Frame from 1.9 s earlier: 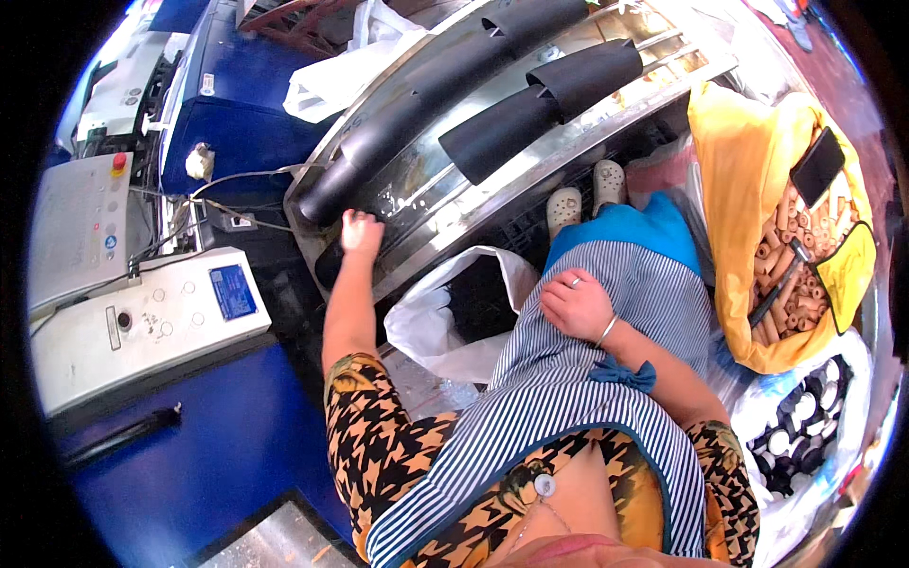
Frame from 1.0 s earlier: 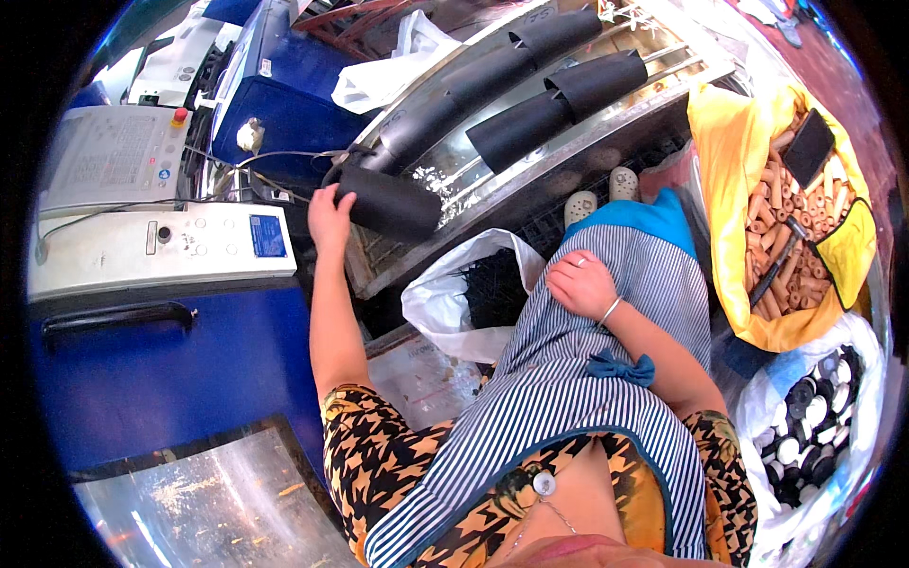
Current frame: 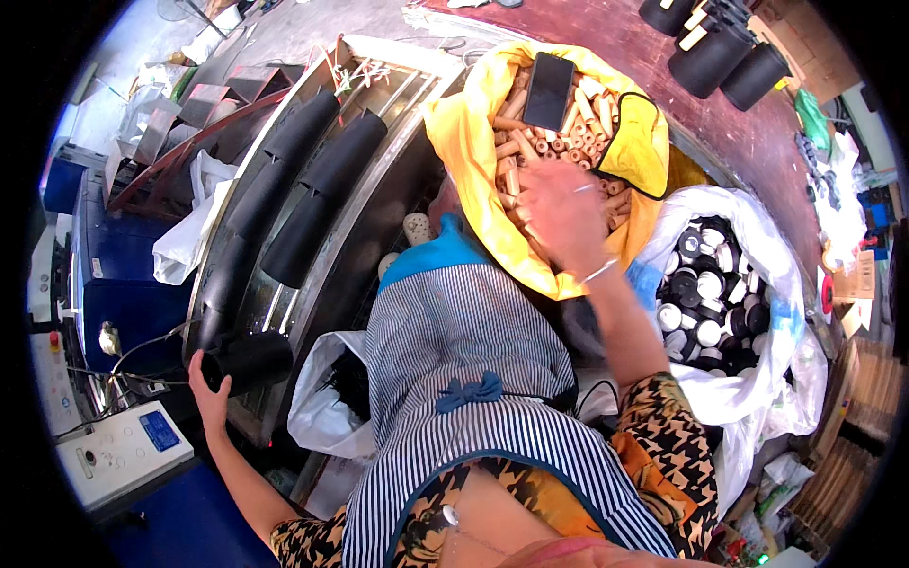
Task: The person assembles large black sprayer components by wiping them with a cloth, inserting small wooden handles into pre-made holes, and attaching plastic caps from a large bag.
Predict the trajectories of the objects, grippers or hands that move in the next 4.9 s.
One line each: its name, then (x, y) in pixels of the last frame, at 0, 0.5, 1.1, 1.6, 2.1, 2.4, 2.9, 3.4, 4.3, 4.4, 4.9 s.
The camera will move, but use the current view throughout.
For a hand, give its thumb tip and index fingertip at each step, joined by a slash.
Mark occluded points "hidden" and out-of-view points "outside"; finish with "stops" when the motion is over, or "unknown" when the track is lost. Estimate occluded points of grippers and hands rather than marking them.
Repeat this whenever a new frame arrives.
black plastic jug body: (249, 361) (254, 355) (254, 377) (250, 384) (269, 376) (270, 371) (232, 317) (233, 385) (290, 381) (252, 370) (263, 319)
yellow and grey cloth: (638, 142) (648, 145) (579, 124) (231, 366) (250, 344) (275, 345) (238, 343) (233, 321) (221, 350) (224, 309) (290, 231)
left hand: (225, 377)/(201, 351) (234, 342)/(216, 327) (250, 375)/(222, 364) (254, 378)/(229, 368) (259, 368)/(241, 355) (264, 366)/(248, 352) (251, 395)/(237, 397) (292, 424)/(266, 426) (292, 405)/(288, 400) (290, 405)/(292, 407) (282, 398)/(271, 394)
right hand: (527, 205)/(527, 183) (666, 149)/(663, 150) (608, 123)/(598, 126) (247, 371)/(247, 363) (254, 331)/(254, 335) (275, 304)/(272, 312) (249, 382)/(216, 367) (254, 356)/(220, 328) (251, 384)/(214, 362) (229, 334)/(216, 299) (279, 209)/(275, 217)

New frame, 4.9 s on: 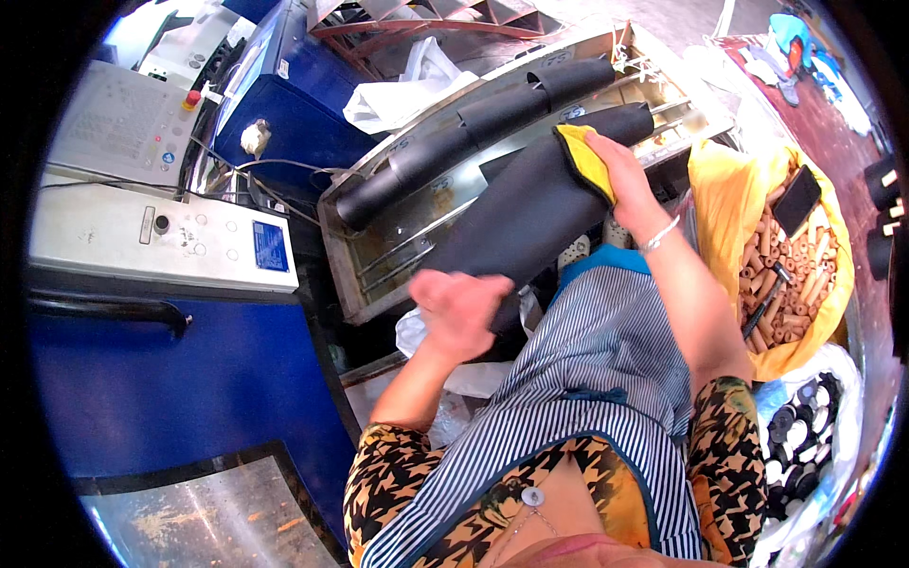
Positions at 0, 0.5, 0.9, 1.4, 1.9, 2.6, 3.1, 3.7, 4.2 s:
black plastic jug body: (523, 216) (500, 183) (550, 149) (505, 196) (571, 256) (640, 310) (627, 324) (642, 317) (651, 340)
yellow and grey cloth: (585, 160) (628, 269) (534, 233) (568, 261) (682, 267) (809, 279) stops
left hand: (495, 300)/(493, 290) (436, 238)/(470, 216) (451, 276)/(466, 240) (489, 256)/(508, 239) (519, 268)/(535, 256) (579, 312)/(572, 290) (551, 251)/(572, 298) (566, 281)/(590, 308) (586, 304)/(595, 332)
right hand: (592, 137)/(573, 137) (586, 269)/(601, 239) (498, 289)/(489, 243) (578, 221)/(546, 211) (687, 276)/(683, 247) (765, 325)/(774, 315) (681, 341)/(694, 332) (599, 368)/(613, 350) (580, 383)/(603, 375)

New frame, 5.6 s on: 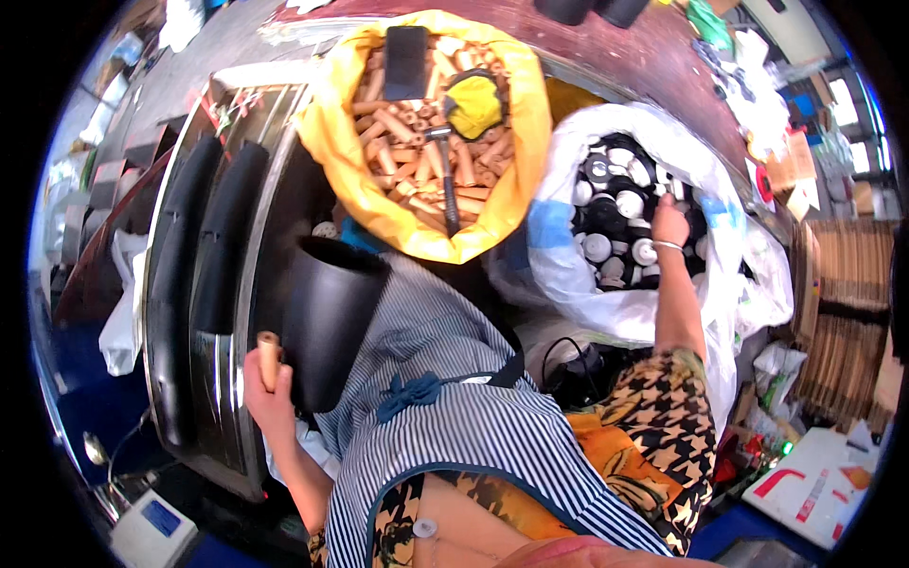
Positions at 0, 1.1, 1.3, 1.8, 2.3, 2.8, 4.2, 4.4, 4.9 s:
black plastic jug body: (330, 324) (255, 319) (253, 322) (246, 325) (316, 218) (266, 252) (345, 340) (340, 346) (352, 337)
small wooden handle: (268, 358) (266, 373) (266, 376) (265, 380) (296, 376) (299, 357) (312, 333) (309, 338) (301, 340)
black and white plastic cap: hidden (291, 321) (289, 322) (298, 294) (349, 302) hidden hidden hidden hidden
left hand: (286, 371)/(270, 354) (273, 362)/(282, 358) (276, 365)/(284, 357) (272, 362)/(282, 352) (324, 370)/(302, 361) (322, 366)/(294, 354) (302, 366)/(283, 346) (302, 367)/(284, 348) (290, 368)/(277, 350)
right hand: (657, 208)/(662, 203) (328, 318)/(272, 327) (322, 313)/(274, 336) (312, 338)/(272, 266) (360, 302)/(336, 300) (385, 316)/(369, 335) (578, 348)/(585, 337) (578, 345)/(586, 332) (559, 359)/(572, 343)

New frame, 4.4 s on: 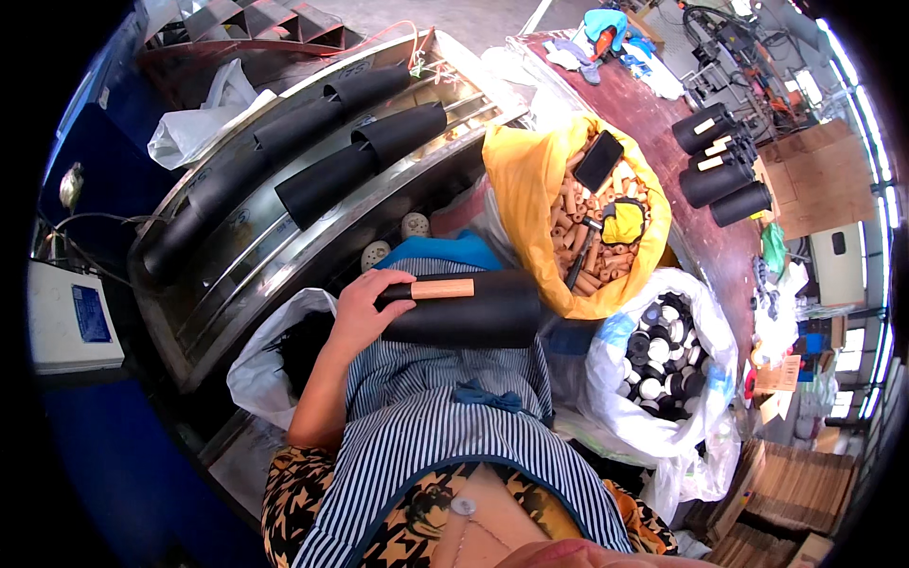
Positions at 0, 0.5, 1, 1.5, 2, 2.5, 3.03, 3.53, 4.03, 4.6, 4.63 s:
black plastic jug body: (466, 314) (487, 314) (482, 318) (427, 286) (440, 303) (482, 323) (529, 287) (527, 325) (697, 295) (726, 210) (724, 206)
small wooden handle: (442, 290) (461, 289) (456, 284) (385, 251) (396, 264) (444, 260) (489, 253) (630, 372) (706, 321) (711, 221) (709, 216)
round black base cover: hidden hidden (546, 440) (507, 310) (501, 285) (535, 330) (529, 292) hidden hidden hidden hidden
left hand: (411, 307)/(409, 280) (386, 301)/(390, 278) (377, 284)/(381, 259) (325, 275)/(316, 256) (336, 293)/(331, 279) (365, 264)/(370, 266) (384, 297)/(370, 276) (496, 402)/(505, 389) (590, 307)/(613, 293) (440, 275)/(440, 270) (438, 275)/(438, 270)
right hand: (560, 438)/(570, 432) (535, 443)/(551, 436) (522, 444)/(550, 439) (519, 325)/(534, 300) (508, 307)/(510, 271) (535, 403)/(528, 346) (555, 284)/(523, 256) (478, 286)/(462, 299) (570, 316)/(552, 305) (718, 217)/(710, 214) (716, 212)/(709, 210)

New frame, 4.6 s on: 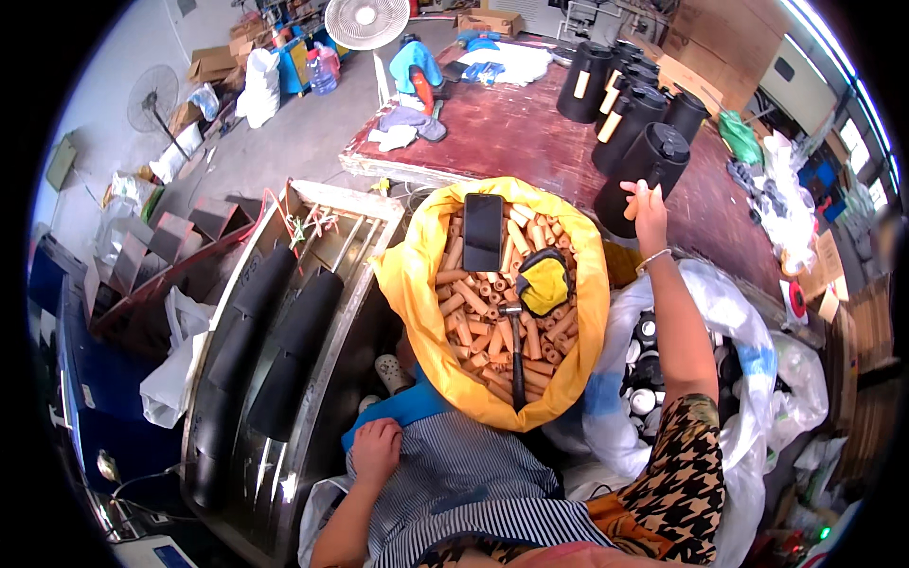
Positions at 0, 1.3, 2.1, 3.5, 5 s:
black plastic jug body: (642, 175) (622, 149) stops
small wooden handle: (633, 199) (604, 133) stops
black plastic jug body: hidden hidden (382, 564) (340, 564) (262, 466)
left hand: (400, 436)/(397, 432) (300, 513)/(298, 513) (374, 554)/(374, 554) outside (240, 494)/(250, 492)
right hand: (643, 179)/(635, 179) (372, 507)/(357, 501) (376, 492)/(362, 486) outside (381, 486)/(376, 480)

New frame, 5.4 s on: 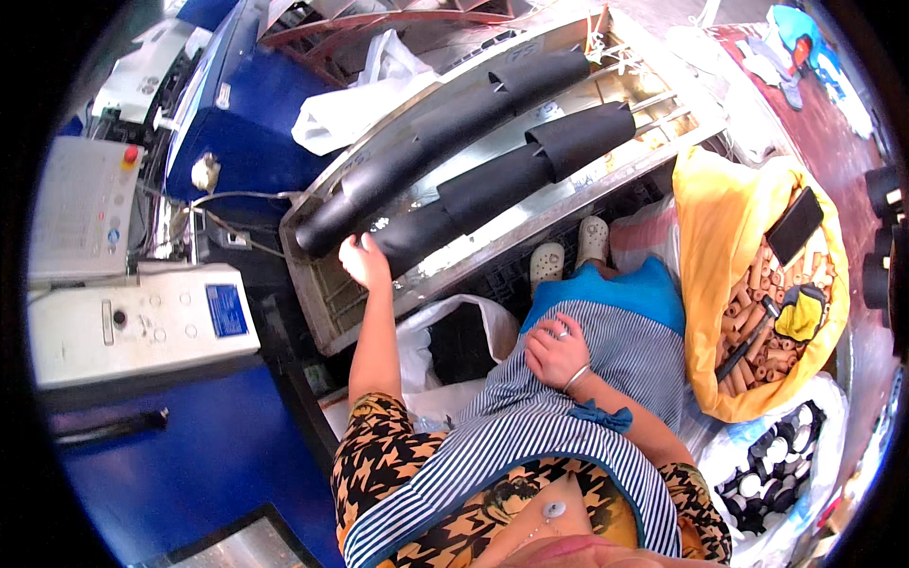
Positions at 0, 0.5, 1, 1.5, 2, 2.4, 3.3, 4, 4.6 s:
yellow and grey cloth: (802, 312) (802, 312) (802, 312) (802, 312) (802, 312) (802, 312) (786, 291) (533, 226) (493, 212)
black plastic jug body: (543, 78) (543, 74) (533, 30) (486, 138) (489, 213) (491, 225) (502, 246) (506, 258) (478, 257)
left hand: (371, 228)/(360, 231) (508, 88)/(502, 87) (505, 78)/(505, 72) (485, 198)/(487, 187) (500, 247)/(508, 235) (477, 256)/(484, 254) (478, 203)/(464, 158) (509, 251)/(504, 225) (485, 248)/(474, 223)
right hand: (533, 350)/(534, 342) (542, 350)/(544, 338) (545, 350)/(543, 337) (543, 343)/(545, 340) (535, 306)/(538, 270) (503, 242)/(478, 205) (793, 300)/(806, 298) (541, 225)/(536, 228) (504, 216)/(500, 205)

